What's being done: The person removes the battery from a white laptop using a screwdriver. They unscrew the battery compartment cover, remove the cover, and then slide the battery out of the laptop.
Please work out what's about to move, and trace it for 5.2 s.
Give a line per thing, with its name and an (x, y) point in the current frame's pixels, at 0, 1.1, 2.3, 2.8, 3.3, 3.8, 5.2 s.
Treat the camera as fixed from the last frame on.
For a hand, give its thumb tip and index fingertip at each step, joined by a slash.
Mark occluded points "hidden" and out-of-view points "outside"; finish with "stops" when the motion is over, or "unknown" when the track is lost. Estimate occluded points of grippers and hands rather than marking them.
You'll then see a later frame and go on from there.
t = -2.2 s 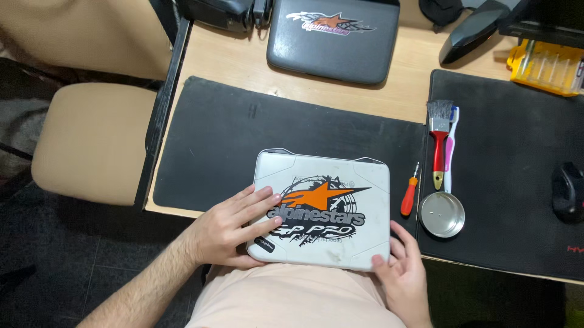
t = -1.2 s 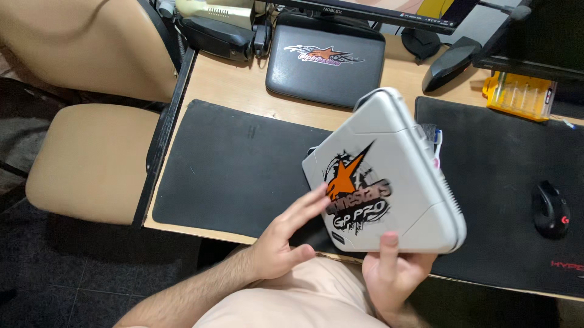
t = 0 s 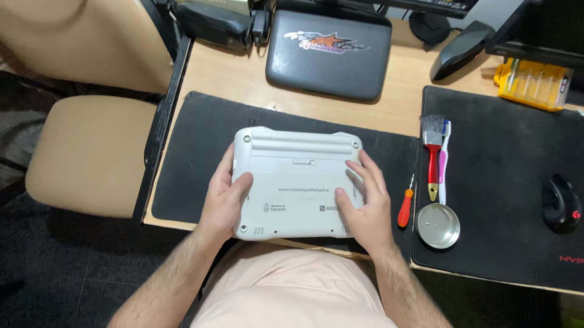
white laptop: (297, 184) (313, 202) stops
red and orange screwdriver: (406, 205) (406, 205) (393, 168) (392, 167) (383, 182) (354, 206) (343, 211)
long gray laptop battery: (300, 145) (316, 164) (317, 163) (317, 163) (317, 163) (317, 163) (322, 165)
left hand: (251, 171)/(237, 139) (268, 191)/(274, 166) (331, 226)/(319, 185) (331, 226)/(323, 183) (331, 227)/(323, 184) (334, 227)/(326, 183) (310, 179)/(318, 169)
right hand: (339, 189)/(347, 163) (367, 208)/(375, 188) (400, 170)/(397, 155) (396, 169)/(401, 156) (378, 180)/(389, 166) (340, 198)/(339, 196) (335, 201)/(337, 201)

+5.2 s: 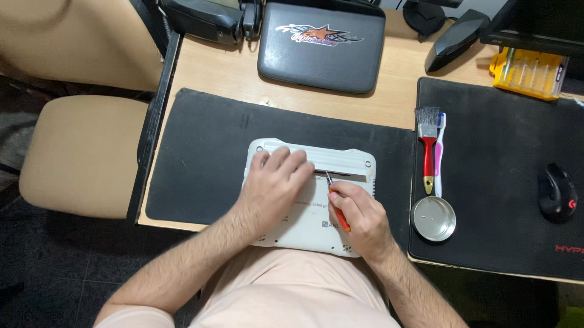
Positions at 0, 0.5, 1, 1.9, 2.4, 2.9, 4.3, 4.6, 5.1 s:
red and orange screwdriver: (337, 207) (340, 205) (359, 215) (367, 209) (367, 208) (367, 207) (365, 207) (367, 207) (377, 213)
long gray laptop battery: (315, 161) (316, 154) (256, 117) (197, 111) (210, 87) (205, 73) (213, 59) stops
left hand: (304, 175)/(312, 165) (309, 153)/(304, 147) (246, 133)/(237, 129) (194, 133)/(184, 107) (198, 99)/(207, 73) (191, 90)/(204, 59) (246, 95)/(224, 57) (242, 94)/(224, 56) (243, 153)/(240, 158)
right hand: (328, 197)/(331, 197) (330, 203)/(332, 199) (346, 206)/(355, 209) (353, 200)/(360, 200) (355, 199)/(361, 201) (354, 197)/(361, 200) (352, 197)/(359, 199) (353, 198)/(360, 199) (367, 202)/(364, 192)

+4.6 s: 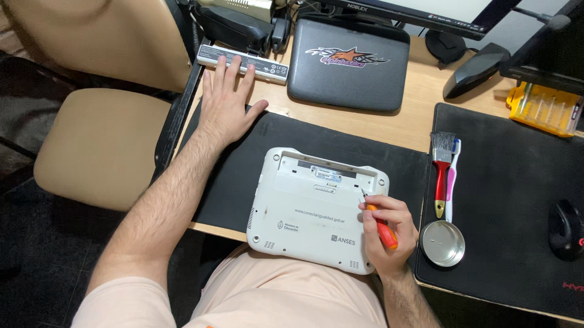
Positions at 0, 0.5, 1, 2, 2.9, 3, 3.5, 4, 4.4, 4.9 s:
red and orange screwdriver: (381, 223) (390, 230) (395, 231) (398, 233) (396, 180) (398, 180) (395, 180) (387, 182) (392, 182) (394, 180)
left hand: (265, 101)/(252, 64) (263, 158)/(259, 163) (265, 199)/(258, 187) (263, 204)/(254, 199) (310, 164)/(314, 165) (311, 164)/(316, 164) (310, 163)/(314, 162) (311, 166)/(314, 163) stops
right hand: (367, 213)/(374, 214) (380, 218)/(378, 207) (388, 215)/(384, 207) (390, 218)/(388, 210) (384, 179)/(408, 163) (386, 180)/(411, 166) (383, 178)/(404, 165) (398, 180)/(398, 168) (406, 179)/(405, 166) (416, 174)/(399, 166)

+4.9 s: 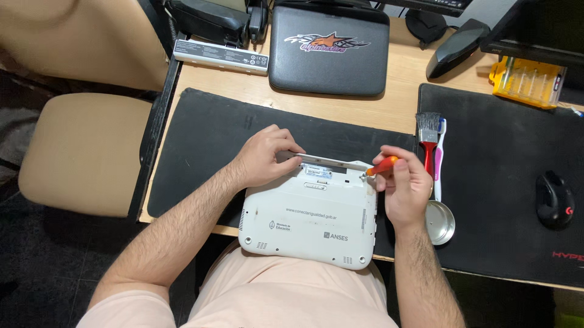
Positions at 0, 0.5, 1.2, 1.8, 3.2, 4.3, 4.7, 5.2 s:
red and orange screwdriver: (381, 166) (383, 170) (382, 167) (378, 169) (467, 203) (498, 220) (477, 219) (437, 186)
round metal dish: (437, 223) (437, 223) (437, 223) (437, 223) (437, 223) (433, 222) (411, 216) (396, 209)
right hand: (402, 158)/(385, 151) (402, 167)/(392, 156) (403, 160)/(382, 148) (397, 164)/(383, 159) (490, 198)/(481, 190) (474, 210)/(499, 214) (461, 203)/(478, 208) (438, 185)/(429, 182)

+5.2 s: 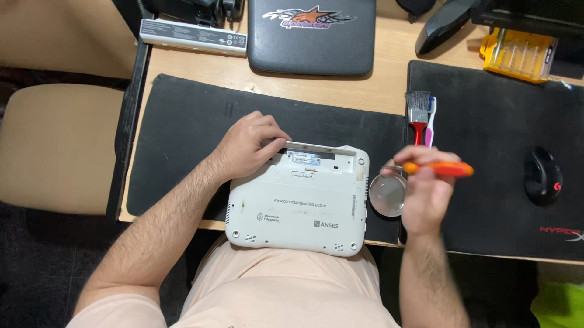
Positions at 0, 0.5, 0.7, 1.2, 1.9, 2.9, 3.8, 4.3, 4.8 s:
red and orange screwdriver: (431, 169) (424, 188) (413, 205) (406, 190) (384, 140) (347, 148) (354, 149) (351, 149) (349, 145)
round metal dish: (388, 194) (388, 194) (390, 194) (387, 180) (388, 187) stops
right hand: (432, 168)/(422, 165) (403, 180)/(414, 181) (373, 215)/(403, 198) (373, 197)/(397, 181) (361, 146)/(365, 138) (336, 147)/(341, 142) (350, 157)/(359, 141) (352, 152)/(348, 141) (354, 143)/(340, 137)

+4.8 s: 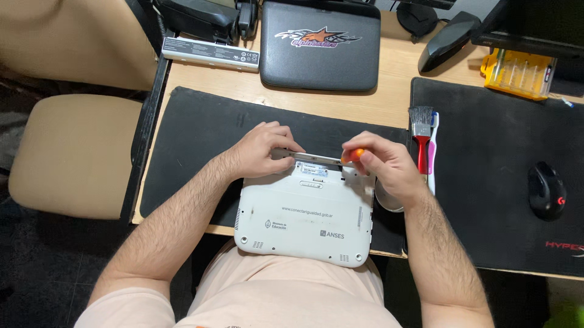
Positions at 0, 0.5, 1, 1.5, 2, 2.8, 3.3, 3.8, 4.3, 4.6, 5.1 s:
red and orange screwdriver: (353, 156) (358, 156) (354, 157) (355, 154) (368, 147) (409, 144) (404, 141) (302, 140) (297, 150) (291, 152) (297, 154)
left hand: (293, 159)/(301, 153) (294, 159)/(301, 152) (294, 160)/(301, 152) (294, 159)/(301, 152) (294, 160)/(301, 152) (292, 159)/(303, 155) (282, 143)/(301, 150) (276, 150)/(288, 149) (282, 156)/(290, 151) stops
right hand: (359, 154)/(345, 148) (355, 161)/(356, 148) (357, 155)/(345, 157) (364, 154)/(351, 139) (387, 139)/(367, 132) (395, 157)/(397, 158) (385, 147)/(379, 155) (294, 151)/(294, 113) (293, 152)/(291, 142) (291, 155)/(280, 143) (294, 161)/(299, 147)

